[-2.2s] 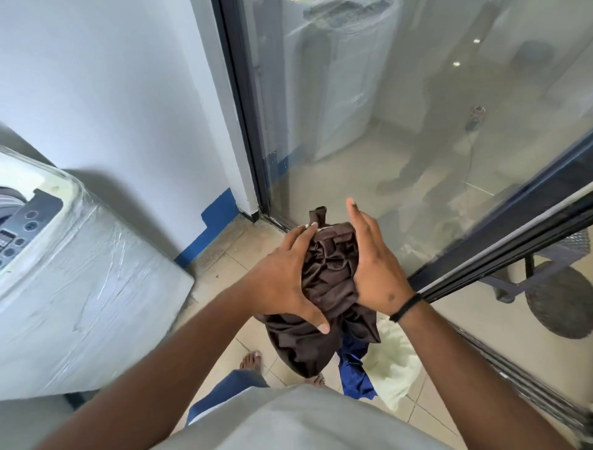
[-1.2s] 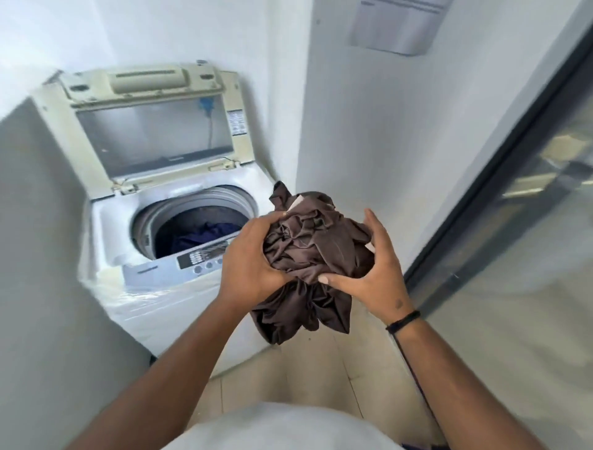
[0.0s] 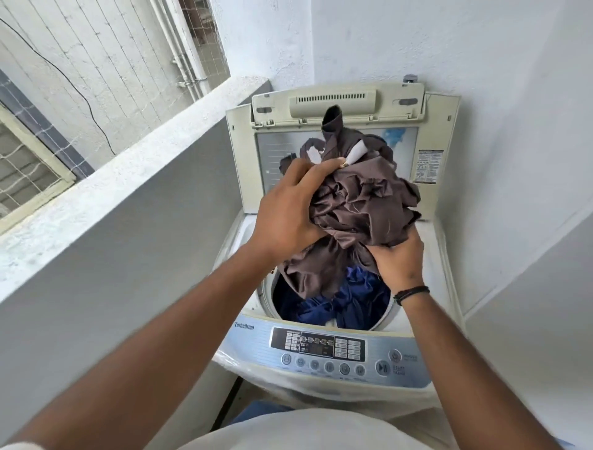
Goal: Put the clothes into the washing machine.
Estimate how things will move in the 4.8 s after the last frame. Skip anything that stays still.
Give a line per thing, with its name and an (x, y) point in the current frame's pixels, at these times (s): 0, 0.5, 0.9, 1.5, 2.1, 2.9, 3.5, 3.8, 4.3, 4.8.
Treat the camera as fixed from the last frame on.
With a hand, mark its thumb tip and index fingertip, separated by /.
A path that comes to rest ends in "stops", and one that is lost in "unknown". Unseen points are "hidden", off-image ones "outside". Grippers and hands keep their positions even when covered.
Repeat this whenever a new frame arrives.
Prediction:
dark brown garment: (352, 204) (330, 272) (328, 281) (337, 281) (331, 276) (330, 281) stops
left hand: (346, 218)/(336, 159) (318, 277)/(315, 228) (303, 307)/(307, 274) (310, 316)/(318, 320) (320, 306)/(324, 296) (328, 326)/(328, 287) (341, 300)/(337, 309) (342, 322)/(321, 334) (336, 322)/(344, 320) outside
right hand: (359, 236)/(381, 219) (353, 295)/(357, 281) (365, 276)/(363, 262) (334, 340)/(335, 324) (338, 279)/(352, 267) (331, 335)/(336, 312) (346, 312)/(355, 323) (354, 319)/(368, 341) (374, 350)/(379, 341) outside

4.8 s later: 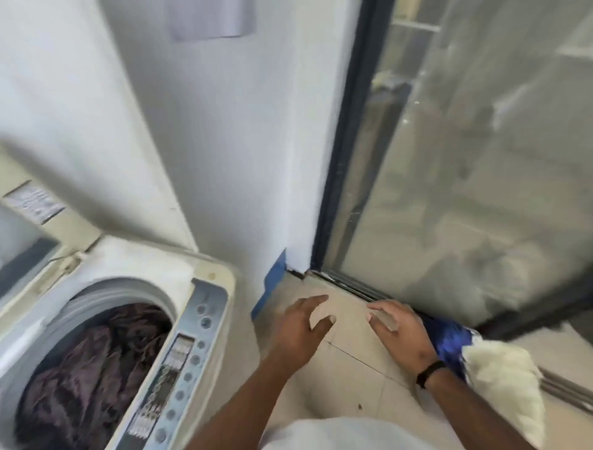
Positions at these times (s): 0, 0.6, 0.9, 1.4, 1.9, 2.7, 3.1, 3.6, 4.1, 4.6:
beige towel: (508, 385) (508, 385) (508, 385) (508, 385) (508, 385) (525, 389) (515, 400) (505, 398) (485, 375) (480, 381)
left hand: (333, 316)/(328, 298) (549, 415)/(545, 386) (561, 426)/(558, 402) (578, 411)/(568, 398) (498, 375)/(492, 373) (529, 373)/(520, 371) (516, 394)/(519, 393) (499, 366)/(499, 365) (470, 357)/(454, 343) (464, 362)/(465, 364)
right hand: (368, 319)/(366, 312) (576, 440)/(575, 429) outside outside (519, 397)/(522, 396) (533, 367)/(541, 378) (530, 391)/(525, 390) (524, 394)/(518, 385) (543, 380)/(545, 383) (497, 410)/(495, 415)

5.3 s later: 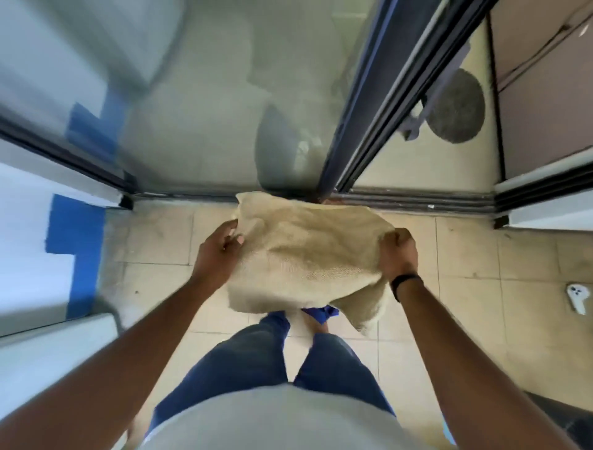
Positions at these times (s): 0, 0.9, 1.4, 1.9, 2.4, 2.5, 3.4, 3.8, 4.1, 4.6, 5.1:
beige towel: (310, 257) (40, 427) outside hidden outside outside outside outside outside outside outside
left hand: (243, 236)/(240, 223) outside outside unknown
right hand: (391, 236)/(383, 240) (70, 337)/(21, 323) outside unknown

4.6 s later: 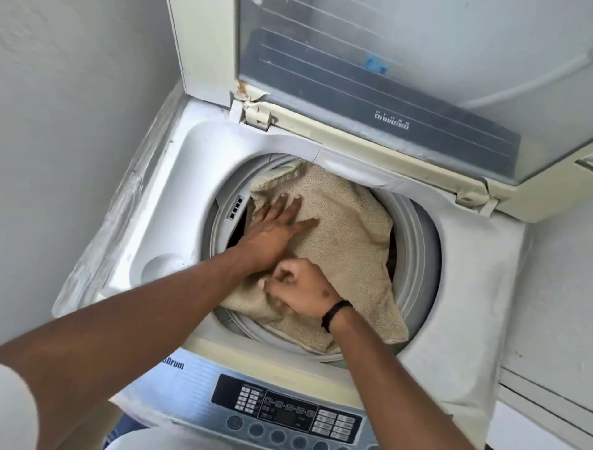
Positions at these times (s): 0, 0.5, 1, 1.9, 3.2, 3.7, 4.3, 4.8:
beige towel: (324, 255) (321, 249) (323, 248) (310, 252) (311, 259) (309, 264) (309, 264) hidden
left hand: (293, 250)/(317, 213) (294, 256)/(312, 209) (296, 256)/(302, 231) (267, 288)/(304, 224) (310, 266)/(313, 232) (388, 384)/(396, 351) outside outside
right hand: (264, 280)/(274, 289) (279, 282)/(291, 293) (286, 226)/(288, 227) (305, 237)/(334, 208) (340, 279)/(351, 263) outside outside outside

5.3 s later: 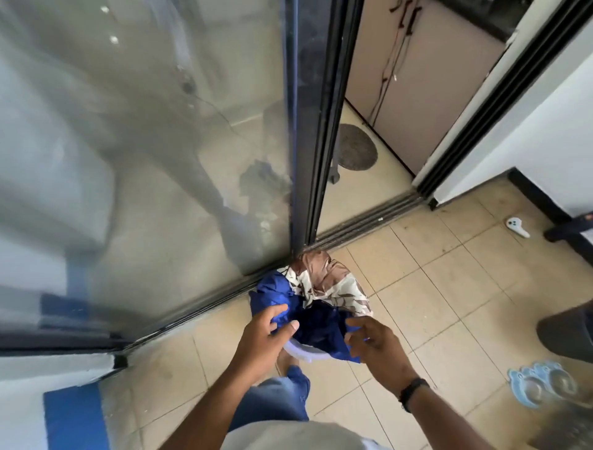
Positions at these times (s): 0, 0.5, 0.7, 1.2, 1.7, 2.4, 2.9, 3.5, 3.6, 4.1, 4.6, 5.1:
brown and cream leaf-patterned cloth: (326, 280) (326, 280) (326, 280) (324, 272) (326, 286) (326, 292) (327, 300) (328, 299) (329, 308) (331, 308) (336, 311) (350, 350)
left hand: (296, 325)/(291, 309) (323, 311)/(319, 322) (317, 309)/(312, 317) (317, 284)/(318, 291) (341, 333)/(340, 342) (328, 319)/(327, 317) (324, 308)/(318, 321) (324, 316)/(324, 316) (321, 313)/(322, 313) (316, 305)/(318, 306) (316, 297)/(312, 304) (371, 344)/(365, 349)
right hand: (351, 342)/(347, 328) (330, 320)/(333, 312) (327, 316)/(329, 309) (336, 289)/(337, 301) (330, 307)/(324, 304) (325, 321)/(331, 323) (324, 322)/(320, 315) (324, 305)/(322, 311) (326, 285)/(324, 286) (324, 314)/(325, 316) (336, 330)/(337, 338) (356, 338)/(355, 345)

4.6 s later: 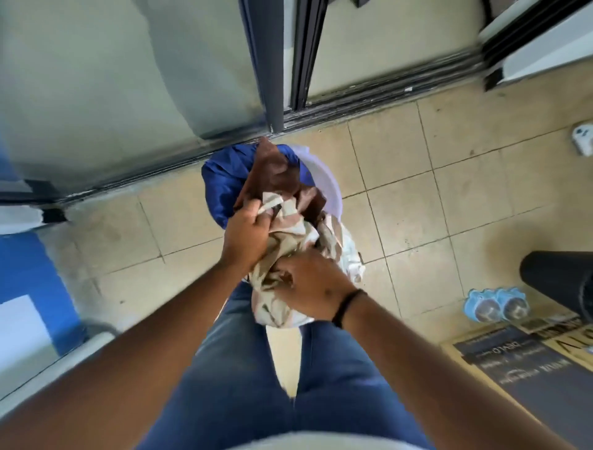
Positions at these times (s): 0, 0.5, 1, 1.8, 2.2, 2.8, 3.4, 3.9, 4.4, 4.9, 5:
brown and cream leaf-patterned cloth: (292, 237) (280, 325) outside (270, 380) (242, 383) outside (143, 428) outside (155, 448) outside outside
left hand: (268, 207)/(262, 214) (287, 433)/(278, 414) outside/(130, 435) outside outside outside unknown
right hand: (274, 280)/(277, 284) (300, 301)/(295, 314) outside (289, 340)/(309, 390) (265, 402)/(189, 328) outside (280, 282)/(282, 289) unknown

